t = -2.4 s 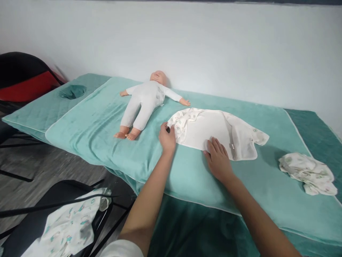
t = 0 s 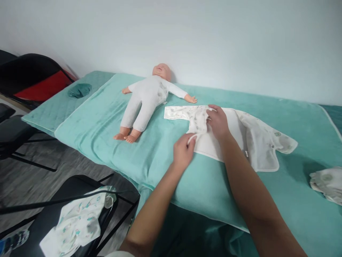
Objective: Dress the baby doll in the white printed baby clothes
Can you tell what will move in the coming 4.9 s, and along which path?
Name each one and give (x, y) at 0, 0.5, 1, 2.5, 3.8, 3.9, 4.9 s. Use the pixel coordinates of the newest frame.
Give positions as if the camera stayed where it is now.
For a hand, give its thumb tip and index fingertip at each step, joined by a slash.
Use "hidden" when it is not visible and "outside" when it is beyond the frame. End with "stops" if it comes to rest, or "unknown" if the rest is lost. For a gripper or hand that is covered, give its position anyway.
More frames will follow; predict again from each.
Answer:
white printed baby shirt: (230, 134) (226, 133) (223, 134) (225, 136) (218, 134) (218, 134) (211, 136)
left hand: (191, 137)/(193, 136) (185, 140)/(190, 136) (193, 145)/(197, 143) (193, 144)/(198, 142) (193, 143)/(198, 141) (193, 143)/(198, 141) (131, 112)/(129, 102)
right hand: (206, 112)/(206, 106) (198, 122)/(196, 115) (227, 142)/(223, 133) (269, 140)/(271, 134) (238, 137)/(244, 127) (238, 141)/(243, 131) (179, 115)/(183, 105)

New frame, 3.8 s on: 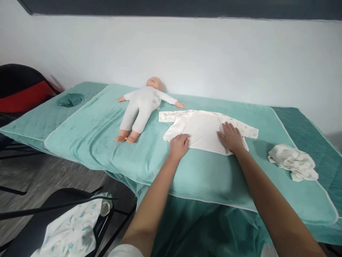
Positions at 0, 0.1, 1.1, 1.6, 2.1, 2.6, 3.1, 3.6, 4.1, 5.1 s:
baby doll: (145, 99) (145, 99) (145, 99) (145, 101) (183, 102) (209, 119) (208, 121) (212, 123) (216, 124) (215, 123)
white printed baby shirt: (204, 131) (204, 131) (199, 132) (199, 132) (199, 132) (199, 132) (206, 133) (194, 134) (196, 134) (211, 139)
left hand: (185, 139)/(189, 137) (185, 139)/(189, 137) (131, 116)/(129, 108) (134, 102)/(141, 110) (177, 108)/(180, 110) (204, 122)/(203, 122) (190, 123)/(191, 123) (178, 115)/(179, 117) (177, 114)/(177, 118) (184, 114)/(184, 116)
right hand: (219, 132)/(223, 125) (219, 135)/(222, 127) (172, 117)/(175, 109) (150, 83)/(154, 85) unknown

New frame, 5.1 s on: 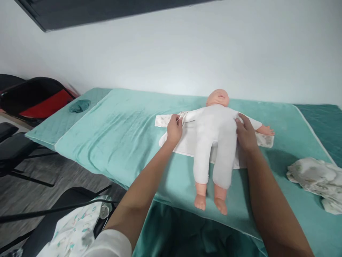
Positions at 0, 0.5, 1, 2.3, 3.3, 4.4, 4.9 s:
baby doll: (216, 128) (202, 127) (204, 133) (195, 127) (200, 133) stops
white printed baby shirt: (213, 146) (217, 143) (198, 137) (215, 137) (203, 126) stops
left hand: (180, 118)/(181, 120) (195, 103)/(194, 106) (215, 109)/(215, 112) (223, 116)/(227, 116) (191, 113)/(193, 111) (171, 153)/(173, 150) (163, 133)/(160, 124)
right hand: (235, 119)/(236, 114) (218, 125)/(220, 114) (222, 126)/(221, 119) (258, 121)/(264, 128) (215, 136)/(213, 129) (224, 155)/(227, 146) (244, 140)/(248, 137)

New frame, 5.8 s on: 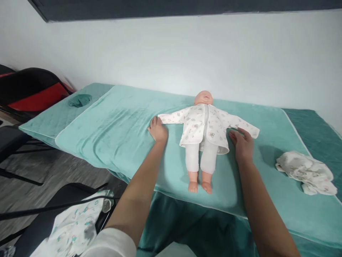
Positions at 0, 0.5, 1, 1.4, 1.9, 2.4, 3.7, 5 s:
baby doll: (203, 129) (203, 129) (203, 129) (203, 129) (204, 125) stops
white printed baby shirt: (205, 125) (203, 126) (203, 125) (204, 124) (206, 121) (205, 118) (206, 119) (196, 147)
white printed baby pants: (306, 171) (306, 171) (306, 171) (306, 171) (306, 171) (306, 171) (306, 171) (201, 155)
left hand: (160, 127)/(160, 118) (160, 126)/(160, 119) (159, 126)/(160, 119) (179, 124)/(181, 126) (191, 119)/(194, 119) (188, 114)/(193, 116) (187, 123)/(185, 124) (206, 178)/(202, 144)
right hand: (236, 131)/(238, 129) (207, 114)/(212, 115) (210, 113)/(210, 116) (230, 127)/(227, 131) (220, 125)/(219, 123) (220, 121)/(220, 120) (258, 127)/(263, 125) (209, 161)/(207, 146)

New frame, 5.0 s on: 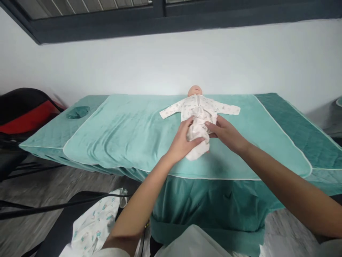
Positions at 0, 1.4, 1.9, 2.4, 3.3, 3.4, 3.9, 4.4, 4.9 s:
white printed baby pants: (198, 134) (183, 129) (193, 130) (190, 127) (205, 135) (207, 135) (211, 132) (200, 155) (200, 155)
left hand: (204, 138)/(197, 117) (175, 109)/(176, 102) (202, 117)/(196, 112) (184, 91)/(185, 100) (211, 127)/(210, 121) (211, 130)/(211, 122) (213, 129)/(212, 127) (204, 143)/(204, 143) (206, 144)/(207, 145)
right hand: (204, 123)/(202, 119) (201, 129)/(198, 129) (198, 94)/(201, 106) (199, 116)/(198, 119) (212, 94)/(202, 104) (215, 92)/(205, 103) (221, 100)/(209, 107) (206, 146)/(203, 145) (209, 140)/(208, 139)

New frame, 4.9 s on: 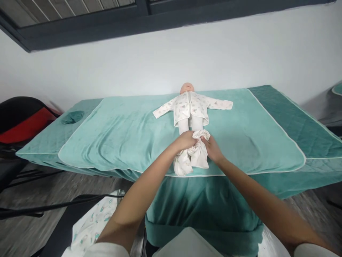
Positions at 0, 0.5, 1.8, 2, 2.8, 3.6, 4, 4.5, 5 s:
white printed baby pants: (193, 152) (196, 139) (189, 129) (189, 129) (193, 128) (193, 125) (194, 130) (197, 139) (193, 142)
left hand: (197, 140)/(199, 141) (201, 128)/(199, 126) (187, 119)/(183, 119) (185, 117)/(182, 120) (192, 120)/(189, 118) (193, 119)/(191, 118) (192, 126)/(193, 132) (194, 142)/(194, 141) (184, 144)/(185, 145)

